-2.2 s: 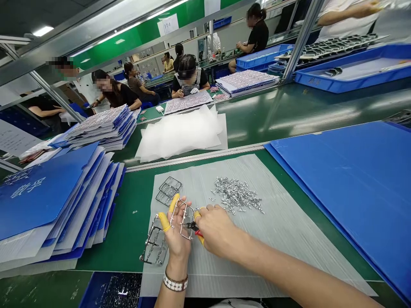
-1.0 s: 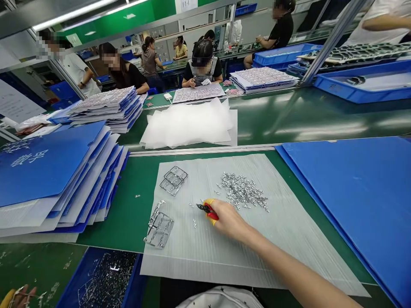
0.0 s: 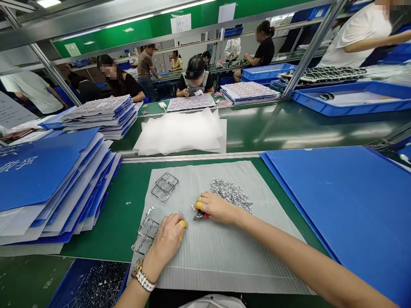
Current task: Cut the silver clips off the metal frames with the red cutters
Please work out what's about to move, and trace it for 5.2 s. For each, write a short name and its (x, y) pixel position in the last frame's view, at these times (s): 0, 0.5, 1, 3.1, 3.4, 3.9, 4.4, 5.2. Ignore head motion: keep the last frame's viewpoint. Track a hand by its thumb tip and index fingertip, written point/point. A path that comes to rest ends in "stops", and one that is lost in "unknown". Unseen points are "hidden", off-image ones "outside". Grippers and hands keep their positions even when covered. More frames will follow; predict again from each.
red-handled cutters: (202, 215) (202, 220) (204, 221) (205, 208) (206, 206) (197, 210) (202, 210) (218, 203)
left hand: (179, 226)/(188, 227) (175, 229)/(183, 231) (172, 229)/(182, 233) (180, 222)/(178, 224) (179, 216)/(177, 217) (184, 214)/(179, 212) (191, 216)/(186, 216) (183, 215)/(188, 213)
right hand: (205, 208)/(199, 210) (200, 213)/(202, 214) (202, 214)/(201, 216) (205, 209)/(199, 211) (199, 207)/(194, 195) (188, 214)/(187, 200) (191, 213)/(191, 200) (207, 204)/(206, 193)

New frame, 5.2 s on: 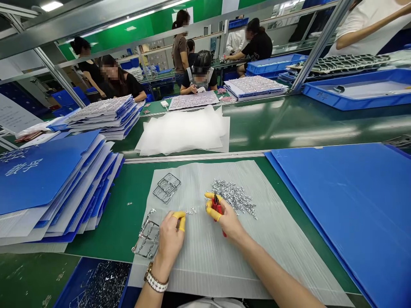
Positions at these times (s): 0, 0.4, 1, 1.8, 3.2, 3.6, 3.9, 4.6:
red-handled cutters: (217, 206) (218, 208) (209, 209) (222, 210) (191, 207) (191, 207) (202, 200) (212, 209)
left hand: (182, 217)/(187, 215) (188, 211)/(192, 212) (192, 209)/(191, 208) (208, 207)/(209, 206) (183, 211)/(182, 209) (184, 215)/(184, 213) (185, 216)/(186, 213) (197, 214)/(197, 212)
right hand: (206, 207)/(206, 195) (207, 208)/(207, 197) (200, 211)/(199, 197) (214, 209)/(213, 195) (197, 209)/(193, 205) (197, 210)/(191, 204) (199, 205)/(193, 194) (201, 213)/(200, 198)

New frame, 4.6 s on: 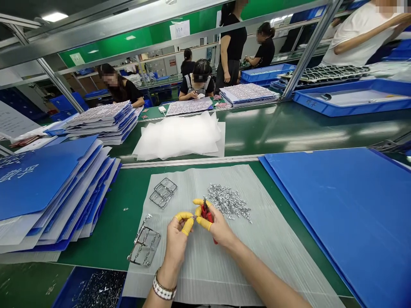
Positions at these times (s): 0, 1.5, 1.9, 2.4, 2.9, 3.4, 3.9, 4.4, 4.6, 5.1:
red-handled cutters: (207, 213) (217, 224) (216, 225) (220, 223) (226, 216) (162, 227) (155, 228) (187, 227) (182, 262) (182, 229)
silver metal clip frame: (143, 241) (143, 241) (143, 241) (143, 241) (143, 241) (143, 241) (143, 239) (168, 240) (162, 238) (168, 228)
silver metal clip frame: (146, 248) (146, 248) (146, 248) (146, 248) (146, 248) (146, 248) (145, 250) (147, 234) stops
small silver clip: (195, 217) (202, 220) (202, 221) hidden hidden hidden hidden hidden hidden hidden
left hand: (193, 219)/(192, 216) (200, 221)/(200, 218) (200, 222)/(201, 220) (200, 223)/(201, 221) (201, 225)/(206, 215) (131, 255)/(125, 249) (127, 240)/(130, 233) (144, 273)/(156, 262) (143, 243)/(154, 222) (148, 221)/(167, 205)
right hand: (196, 217)/(195, 202) (223, 227)/(215, 223) (223, 227)/(217, 225) (225, 226)/(222, 226) (221, 217)/(215, 208) (162, 232)/(159, 227) (154, 233)/(153, 229) (177, 230)/(179, 230) (180, 246)/(172, 250) (184, 233)/(181, 227)

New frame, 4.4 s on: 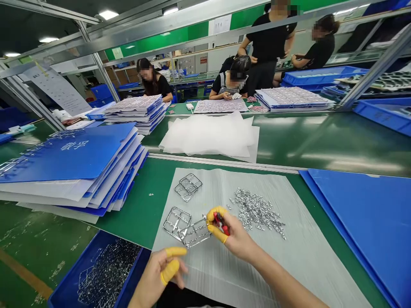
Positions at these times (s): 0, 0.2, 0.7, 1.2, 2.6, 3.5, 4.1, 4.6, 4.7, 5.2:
red-handled cutters: (222, 224) (219, 257) (213, 225) (209, 226) (215, 220) (214, 217) (220, 221) (216, 222) (216, 222) (212, 229)
silver metal clip frame: (197, 232) (192, 228) (196, 221) (198, 226) (198, 223) (201, 224) (197, 217) (200, 219) (200, 220) (198, 216)
left hand: (175, 256)/(183, 249) (177, 228)/(183, 212) (181, 209)/(197, 199) (190, 209)/(200, 199) (188, 208)/(203, 200) (191, 209)/(206, 203) (183, 203)/(201, 197) (188, 206)/(204, 199) (190, 206)/(205, 199) (186, 203)/(202, 196)
right hand: (210, 225)/(213, 225) (216, 240)/(209, 242) (216, 229)/(213, 223) (208, 230)/(213, 227) (215, 224)/(219, 219) (215, 220)/(219, 219) (220, 224)/(225, 221) (218, 225)/(222, 223) (220, 226)/(222, 224) (217, 233)/(221, 228)

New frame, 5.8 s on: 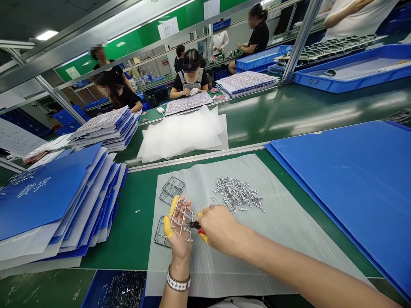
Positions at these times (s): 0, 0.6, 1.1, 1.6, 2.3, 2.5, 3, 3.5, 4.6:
red-handled cutters: (197, 227) (209, 217) (202, 216) (193, 222) (195, 225) (196, 224) (195, 224) (194, 225) (196, 228)
silver metal clip frame: (182, 220) (197, 236) (190, 226) (188, 224) (189, 223) (189, 223) (189, 222) (189, 222) (186, 220)
left hand: (166, 213)/(177, 198) (165, 213)/(181, 203) (179, 211)/(187, 204) (169, 214)/(188, 204) (172, 214)/(187, 202) (172, 214)/(186, 202) (173, 215)/(186, 202) (173, 216)/(186, 202) (169, 213)/(183, 200)
right hand: (204, 230)/(206, 226) (208, 224)/(208, 224) (199, 219)/(203, 214) (195, 226)/(196, 221) (198, 227)/(201, 222) (199, 226)/(199, 221) (199, 226)/(199, 222) (200, 227)/(198, 224) (200, 233)/(204, 226)

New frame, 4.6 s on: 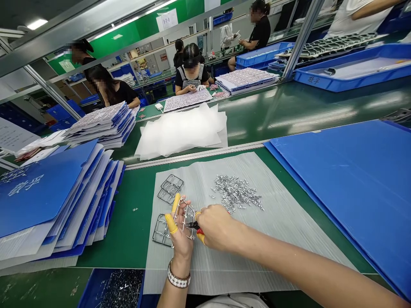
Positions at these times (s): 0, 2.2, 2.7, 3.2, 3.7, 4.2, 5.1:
red-handled cutters: (195, 227) hidden hidden (221, 222) (216, 229) (212, 232) (228, 229)
silver metal clip frame: (185, 219) outside hidden hidden hidden hidden hidden
left hand: (167, 212)/(181, 198) outside outside unknown

